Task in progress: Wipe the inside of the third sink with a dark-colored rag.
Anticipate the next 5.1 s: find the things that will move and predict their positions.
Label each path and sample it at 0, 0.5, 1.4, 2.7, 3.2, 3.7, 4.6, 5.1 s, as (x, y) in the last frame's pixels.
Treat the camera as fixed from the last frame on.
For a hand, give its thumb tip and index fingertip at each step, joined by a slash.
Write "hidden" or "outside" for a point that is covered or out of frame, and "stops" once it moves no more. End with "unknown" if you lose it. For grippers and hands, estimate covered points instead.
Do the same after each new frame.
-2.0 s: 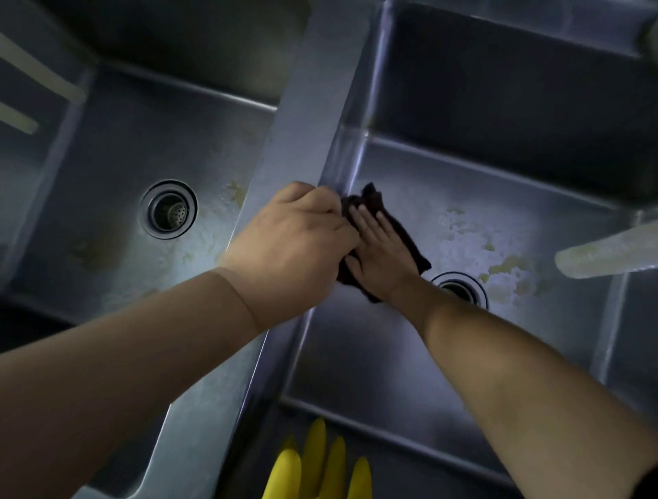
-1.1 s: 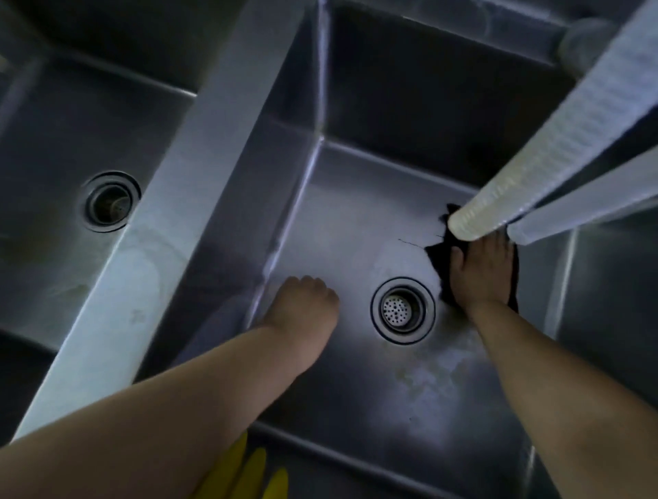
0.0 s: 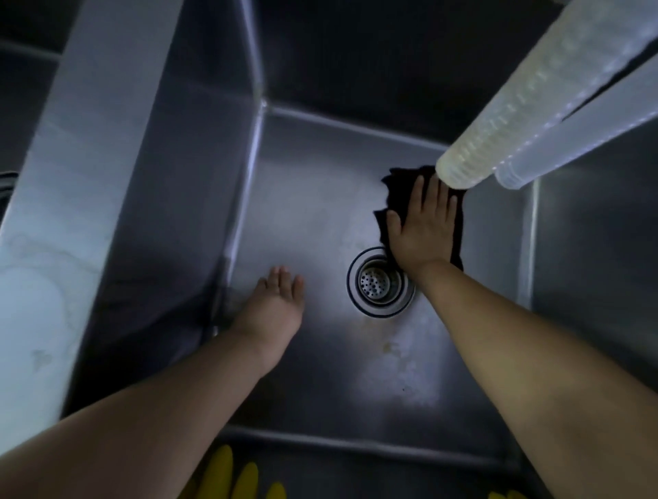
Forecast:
dark rag: (422, 218) (338, 277) (422, 337) (406, 353) (442, 357) (477, 361) (349, 215) (502, 212)
left hand: (279, 310)/(296, 267) (277, 341)/(294, 272) (272, 331)/(293, 277) (281, 346)/(292, 280) (286, 354)/(296, 283) (285, 348)/(297, 281) (281, 343)/(299, 272) (280, 338)/(315, 272)
right hand: (391, 213)/(422, 181) (317, 297)/(326, 250) (392, 366)/(394, 313) (380, 327)/(428, 327) unknown

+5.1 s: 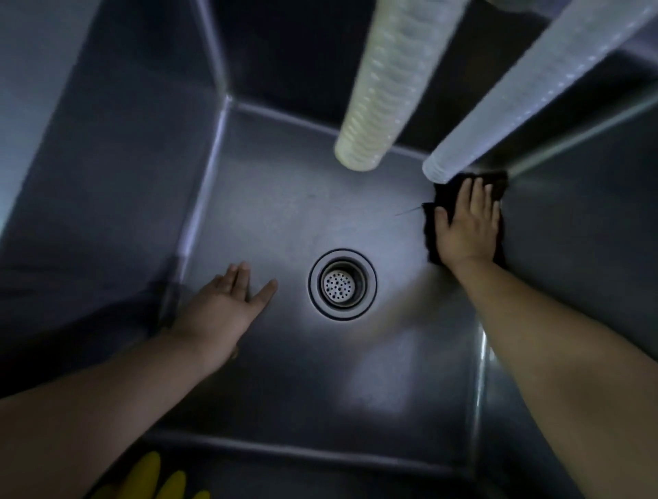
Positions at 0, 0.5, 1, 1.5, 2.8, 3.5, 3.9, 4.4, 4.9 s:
dark rag: (465, 218) (392, 168) (264, 143) (317, 184) (341, 212) (254, 355) (286, 266) (239, 265) (252, 397)
left hand: (233, 339)/(274, 272) (245, 301)/(268, 267) (243, 305)/(268, 266) (246, 297)/(269, 266) (118, 293)/(100, 288) (122, 288)/(74, 301) (117, 286)/(74, 295) (113, 284)/(79, 289) (111, 296)/(66, 298)
right hand: (440, 210)/(470, 186) (374, 142)/(417, 153) (223, 137)/(267, 115) (292, 201)/(294, 158) (306, 210)/(328, 174) (240, 398)/(212, 354) (266, 294)/(259, 246) (199, 297)/(207, 242) (250, 441)/(211, 412)

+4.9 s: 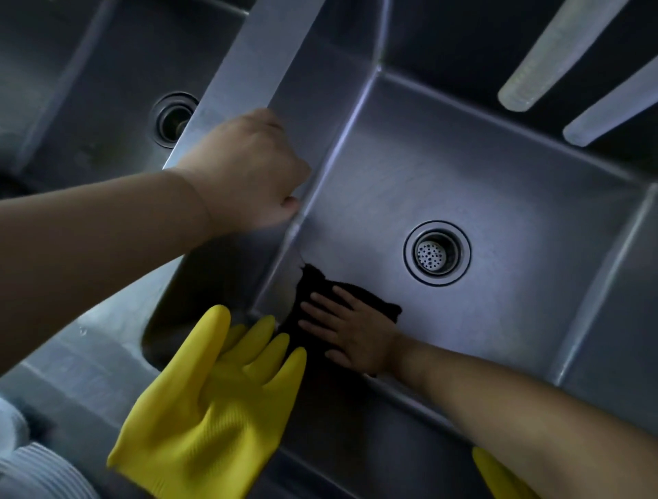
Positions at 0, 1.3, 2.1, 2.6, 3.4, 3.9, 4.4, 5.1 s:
dark rag: (337, 319) (442, 323) (519, 279) (483, 318) (507, 359) (442, 281) (442, 284) (451, 279)
left hand: (290, 193)/(266, 187) (351, 234)/(356, 231) (359, 286)/(411, 239) (371, 284)/(417, 244) (369, 302)/(419, 247) (365, 293)/(417, 247) (359, 297)/(415, 246) (377, 279)/(421, 243)
right hand: (328, 351)/(305, 318) (428, 351)/(408, 312) (488, 264)/(532, 247) (454, 291)/(503, 290) (495, 333)/(543, 348) (419, 259)/(435, 251) (422, 270)/(425, 264) (419, 276)/(416, 256)

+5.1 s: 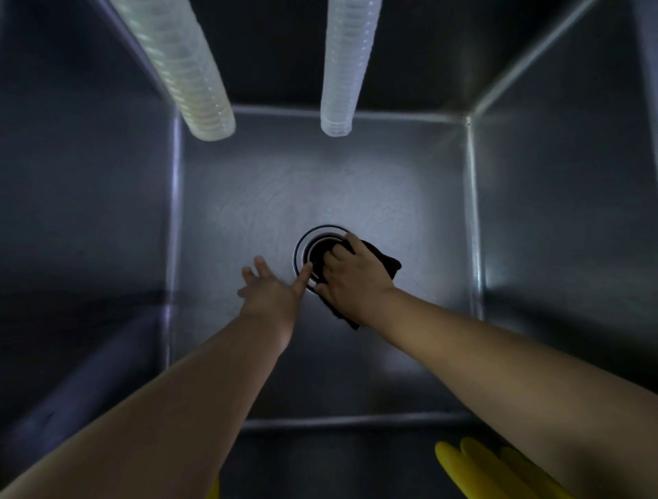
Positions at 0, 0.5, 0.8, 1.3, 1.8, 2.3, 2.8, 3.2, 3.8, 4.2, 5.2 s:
dark rag: (353, 276) (353, 274) (354, 275) (355, 271) (384, 281) (424, 189) (390, 304) (317, 298) (224, 331) (329, 344) (378, 254)
left hand: (281, 315)/(307, 256) (274, 336)/(306, 258) (277, 328)/(307, 258) (278, 326)/(306, 257) (273, 329)/(306, 257) (267, 310)/(306, 257) (247, 327)/(264, 281) (120, 324)/(147, 259) (74, 317)/(56, 324) (62, 329)/(49, 337) (57, 361)/(53, 351)
right hand: (322, 288)/(312, 269) (310, 272)/(312, 262) (316, 278)/(318, 265) (320, 292)/(300, 265) (362, 305)/(350, 267) (396, 194)/(406, 157) (350, 312)/(381, 273) (269, 310)/(296, 266) (201, 383)/(171, 348) (322, 387)/(292, 362) unknown

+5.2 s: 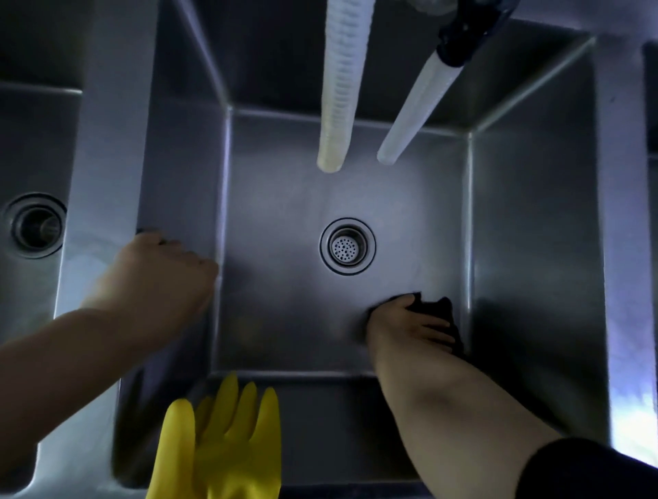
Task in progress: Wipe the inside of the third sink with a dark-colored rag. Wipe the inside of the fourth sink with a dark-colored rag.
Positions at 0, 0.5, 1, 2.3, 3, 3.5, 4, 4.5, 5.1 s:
dark rag: (387, 245) (409, 209) (267, 269) outside outside outside outside outside outside
left hand: (172, 307)/(177, 298) (175, 302)/(181, 289) (200, 272)/(205, 265) outside outside outside outside outside outside

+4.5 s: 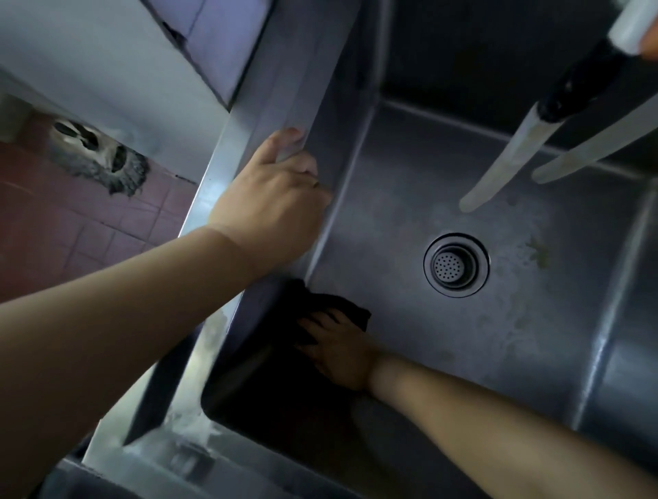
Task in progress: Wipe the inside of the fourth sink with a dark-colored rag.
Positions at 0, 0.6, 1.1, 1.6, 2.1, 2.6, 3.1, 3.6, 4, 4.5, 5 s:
dark rag: (324, 321) (358, 234) (379, 147) (320, 269) (361, 224) (429, 176) (381, 346) (429, 352) (419, 214) (523, 282) (464, 373)
left hand: (307, 202)/(306, 212) (308, 192)/(307, 208) (310, 188)/(304, 207) (313, 192)/(305, 209) (311, 191)/(307, 207) (306, 185)/(305, 206) (305, 202)/(304, 214) (357, 281)/(364, 266) (364, 274)/(366, 239) (379, 312)/(385, 247) (387, 322)/(387, 249)
right hand: (317, 369)/(301, 351) (345, 256)/(330, 234) (355, 154)/(371, 115) (309, 301)/(297, 263) (344, 247)/(341, 217) (408, 191)/(419, 156) (375, 380)/(356, 346) (415, 384)/(397, 341) (393, 223)/(401, 184) (486, 285)/(506, 249) (447, 406)/(426, 360)

